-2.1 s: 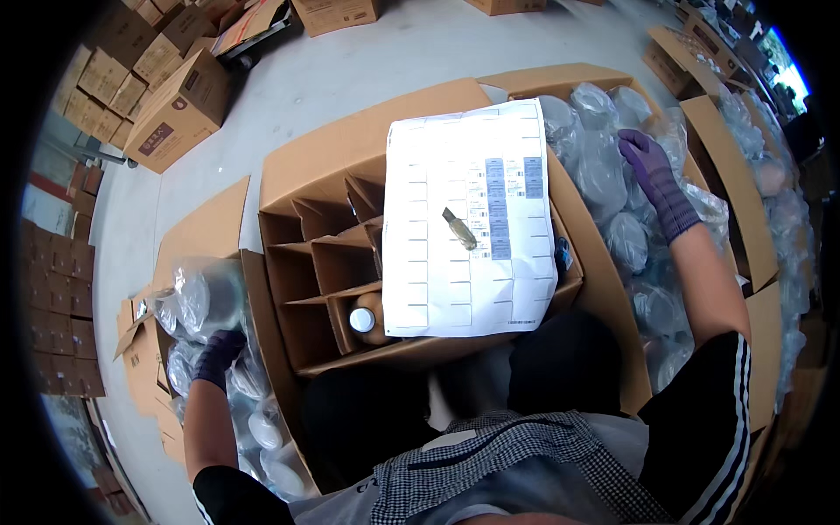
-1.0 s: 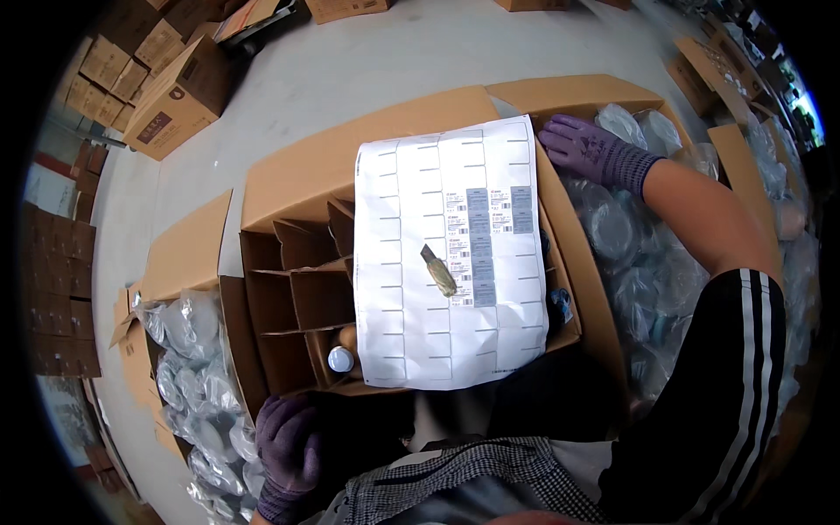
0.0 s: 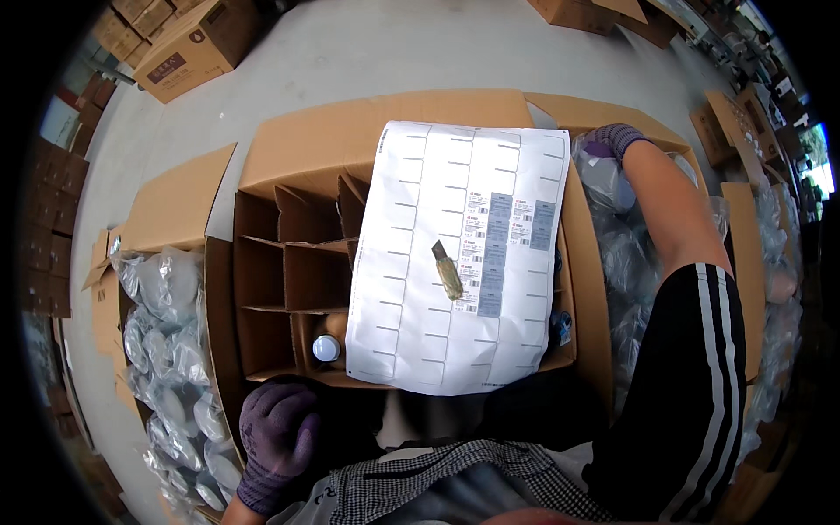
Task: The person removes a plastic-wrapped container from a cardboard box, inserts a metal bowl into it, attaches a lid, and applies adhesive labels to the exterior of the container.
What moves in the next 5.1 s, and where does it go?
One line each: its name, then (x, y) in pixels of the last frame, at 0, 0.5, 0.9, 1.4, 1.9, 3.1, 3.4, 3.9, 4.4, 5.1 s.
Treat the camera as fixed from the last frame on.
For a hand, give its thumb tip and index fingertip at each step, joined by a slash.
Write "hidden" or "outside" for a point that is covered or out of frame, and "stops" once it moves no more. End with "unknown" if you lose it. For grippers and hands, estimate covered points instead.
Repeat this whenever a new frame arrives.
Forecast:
cream thermos shell with handle: (605, 177) (608, 203) (630, 201) (704, 137) hidden outside outside outside outside outside
clear plastic bag: (605, 175) (608, 198) (639, 194) (716, 109) hidden outside outside (398, 517) (401, 503) (406, 486)
gray threaded lid: (605, 171) (615, 209) (644, 204) (701, 37) hidden (378, 502) (376, 512) (373, 523) outside outside
left hand: (315, 421)/(308, 402) (314, 421)/(308, 400) (326, 423)/(320, 404) (330, 471)/(321, 447) unknown
right hand: (580, 149)/(586, 146) (590, 161)/(592, 154) (629, 162)/(631, 154) (729, 145)/(727, 115) unknown

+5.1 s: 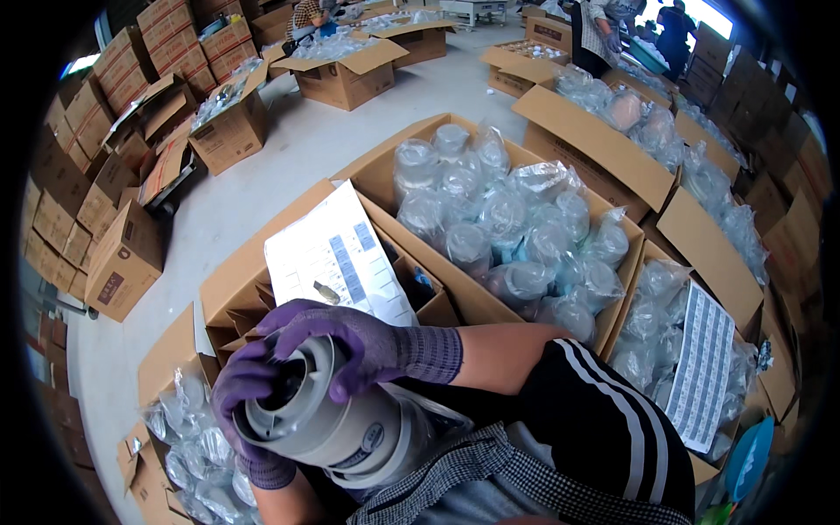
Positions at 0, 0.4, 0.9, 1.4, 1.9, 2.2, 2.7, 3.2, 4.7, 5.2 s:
cream thermos shell with handle: (367, 433) (343, 417) (355, 425) stops
gray threaded lid: (289, 390) (290, 357) (262, 291) (256, 300) (307, 244) (370, 286) (348, 307) hidden (377, 294) (256, 320)
shiny silver flask liner: hidden hidden hidden hidden hidden hidden (165, 402) (330, 319) (328, 417) (330, 414)
dark Quality sticker: (361, 446) (368, 439) (388, 463) stops
left hand: (261, 394)/(273, 387) (242, 384)/(268, 358) (277, 311)/(263, 292) (270, 316)/(261, 295) (294, 323)/(270, 285) (311, 380)/(298, 372) (117, 397)/(80, 358) (365, 462)/(320, 393) (348, 455)/(319, 369) (265, 391)/(219, 308)
right hand: (338, 394)/(285, 341) (284, 282)/(279, 320) (272, 291)/(267, 279) (277, 300)/(271, 271) (316, 256)/(303, 238) (365, 288)/(364, 256) (312, 292)/(290, 336) (388, 235)/(349, 220) (384, 306)/(362, 279) (267, 293)/(249, 235)

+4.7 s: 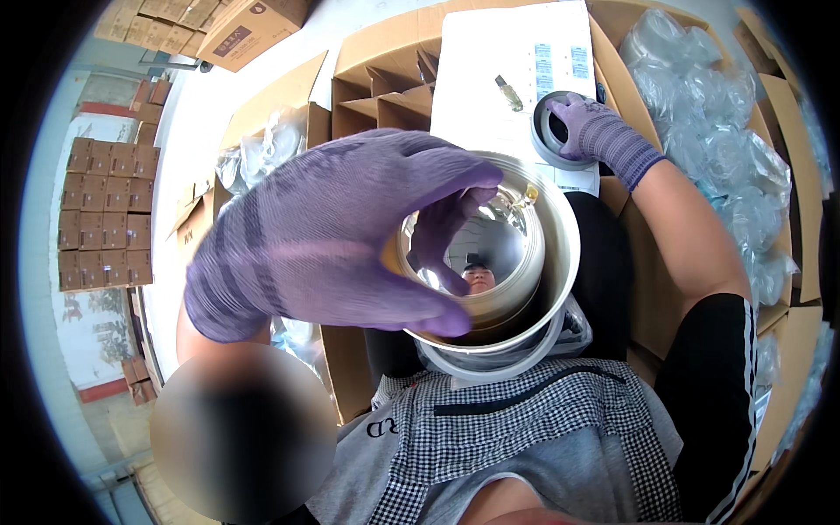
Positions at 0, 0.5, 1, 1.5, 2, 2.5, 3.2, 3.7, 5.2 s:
cream thermos shell with handle: (505, 308) (505, 308) (505, 308) (505, 308) (491, 315) (515, 291) (524, 316) (469, 285) (468, 281)
gray threaded lid: (562, 129) (451, 42) (403, 133) (466, 226) (460, 237) (508, 179) (529, 178) (453, 206) (441, 200)
dark Quality sticker: (495, 353) (495, 353) (495, 353) (495, 353) (498, 332) (521, 297) (540, 297) (486, 304) (476, 291)
left hand: (463, 327)/(495, 175) (434, 175)/outside (194, 213)/(272, 85) (383, 352)/(453, 195) (403, 339)/(449, 196) (528, 233)/(502, 168) (516, 232)/(515, 180) (360, 155)/(431, 155) (347, 130)/(397, 167)
right hand: (564, 146)/(553, 103) outside (609, 94)/(571, 89) (591, 148)/(536, 105) (534, 161)/(480, 138) (482, 131)/(446, 128) (445, 118)/(403, 121) (526, 169)/(489, 167) (521, 160)/(488, 149)

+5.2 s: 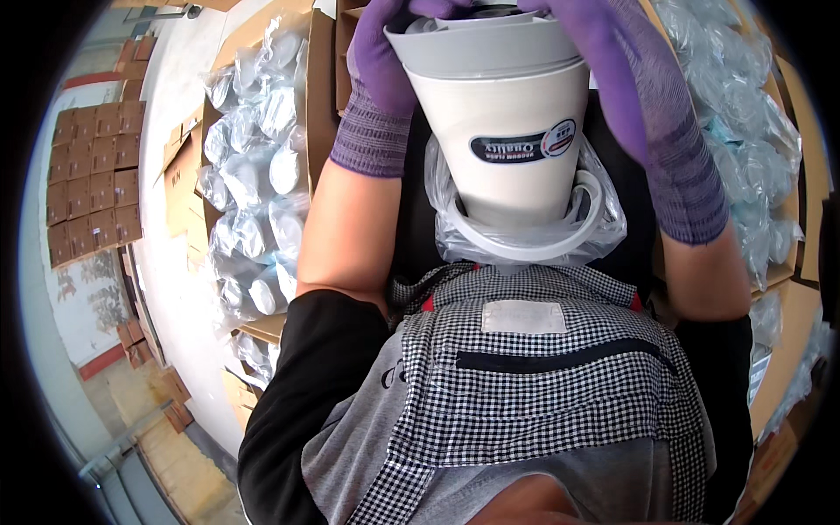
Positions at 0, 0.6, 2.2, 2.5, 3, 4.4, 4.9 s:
cream thermos shell with handle: (509, 142) (548, 162) (513, 189) (515, 207) (565, 173) (511, 124) (495, 125)
clear plastic bag: (525, 243) (525, 243) (525, 243) (525, 247) (539, 229) (531, 239) (527, 237)
gray threaded lid: (488, 42) (566, 47) (517, 72) (590, 102) (658, 106) (538, 15) (527, 11)
small scraper blade with taped handle: hidden hidden hidden (532, 1) (532, 1) (586, 104) (561, 109)
dark Quality sticker: (524, 144) (562, 159) (479, 195) (507, 241) (565, 215) (497, 105) (485, 102)
left hand: outside/(437, 14) outside (513, 126)/(515, 68) (383, 37)/(490, 2) (513, 59)/(553, 46) outside/(488, 6) outside/(469, 4)
right hand: outside outside outside/(519, 13) (627, 113)/(571, 98) (580, 89)/(608, 83) (592, 113)/(594, 122) (560, 116)/(560, 114)

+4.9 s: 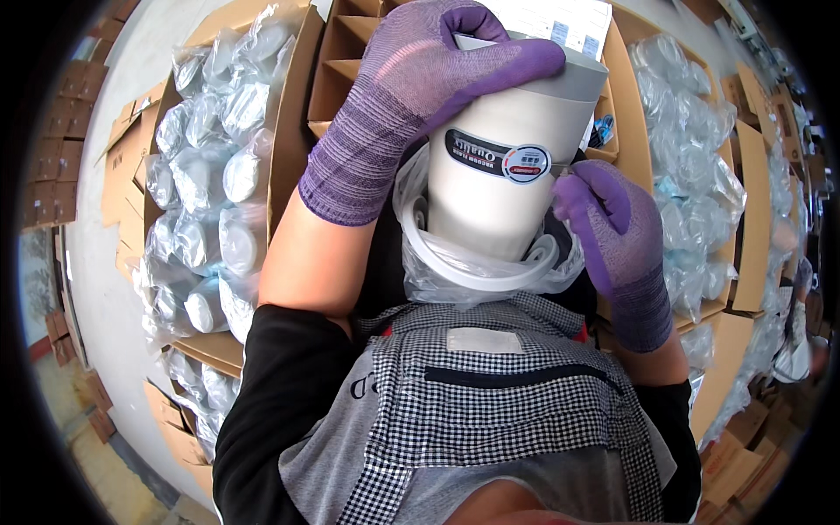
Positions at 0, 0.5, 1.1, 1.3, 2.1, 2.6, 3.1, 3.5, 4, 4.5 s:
cream thermos shell with handle: (499, 177) (505, 174) (515, 166) (515, 167) (560, 167) stops
clear plastic bag: (486, 276) (475, 272) (485, 277) (481, 275) (476, 274) (542, 266) stops
gray threaded lid: (538, 68) (540, 69) (521, 71) (518, 67) (513, 71) (514, 93) stops
small scraper blade with taped handle: (559, 172) (535, 298) hidden hidden (597, 192) (600, 100) (592, 99) stops
white sheet of barcode labels: (554, 24) (554, 24) (554, 24) (554, 24) (554, 24) (543, 50) (534, 47) (535, 51) (523, 40) (533, 46)
dark Quality sticker: (499, 156) (460, 298) hidden hidden hidden hidden hidden hidden hidden hidden
left hand: (554, 65)/(508, 57) (521, 68)/(500, 58) (501, 65)/(483, 55) (498, 61)/(484, 57) outside/(467, 21) (460, 35)/(447, 33) (472, 28)/outside (540, 106)/(533, 91) (551, 99)/(536, 78) (543, 86)/(535, 82)
right hand: (558, 178)/(551, 173) (544, 291)/(570, 242) (608, 166)/(618, 145) (609, 155)/(622, 135) (598, 175)/(588, 181) (587, 90)/(579, 91) (550, 88)/(570, 77) (567, 102)/(558, 99) (570, 104)/(544, 87) (567, 103)/(548, 82)

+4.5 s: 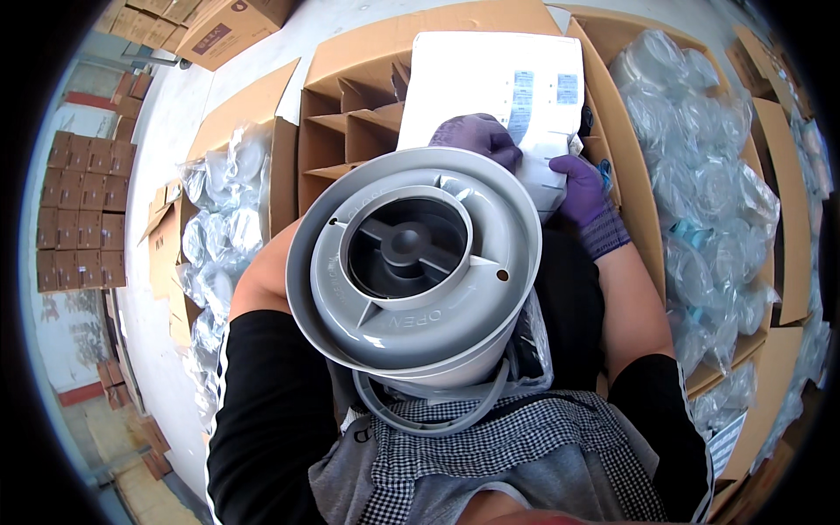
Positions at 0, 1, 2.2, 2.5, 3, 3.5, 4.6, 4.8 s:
cream thermos shell with handle: (440, 370) (466, 303) (477, 314) (469, 320) (465, 340) (466, 340) (471, 325) (466, 322)
clear plastic bag: (525, 367) (458, 376) (483, 399) (466, 409) (462, 411) (460, 406) (484, 381) (482, 378)
gray threaded lid: (412, 256) (431, 229) (451, 248) (395, 305) (356, 341) (344, 353) (431, 229) (419, 231)
small scraper blade with taped handle: (575, 146) hidden hidden (528, 324) (476, 336) (452, 383) hidden hidden
white sheet of barcode labels: (493, 112) (356, 167) stops
white adhesive label: (514, 152) (399, 141) hidden hidden (325, 242) (311, 267) (424, 70) (396, 69)
blue and white barcode sticker: hidden hidden (423, 305) (401, 325) (388, 340) (382, 348) (418, 303) (405, 300)
left hand: (515, 157)/(508, 151) (367, 181)/(380, 132) (269, 148)/(325, 134) (306, 176)/(343, 166) (281, 219)/(313, 190) (275, 240)/(306, 216) (370, 111)/(418, 62) (360, 113)/(406, 72)
right hand: (553, 162)/(532, 137) (531, 355)/(532, 272) (620, 216)/(575, 159) (528, 349)/(541, 326) (477, 356)/(488, 336) (479, 399)/(423, 382) (479, 356)/(405, 319) (457, 340)/(383, 307)

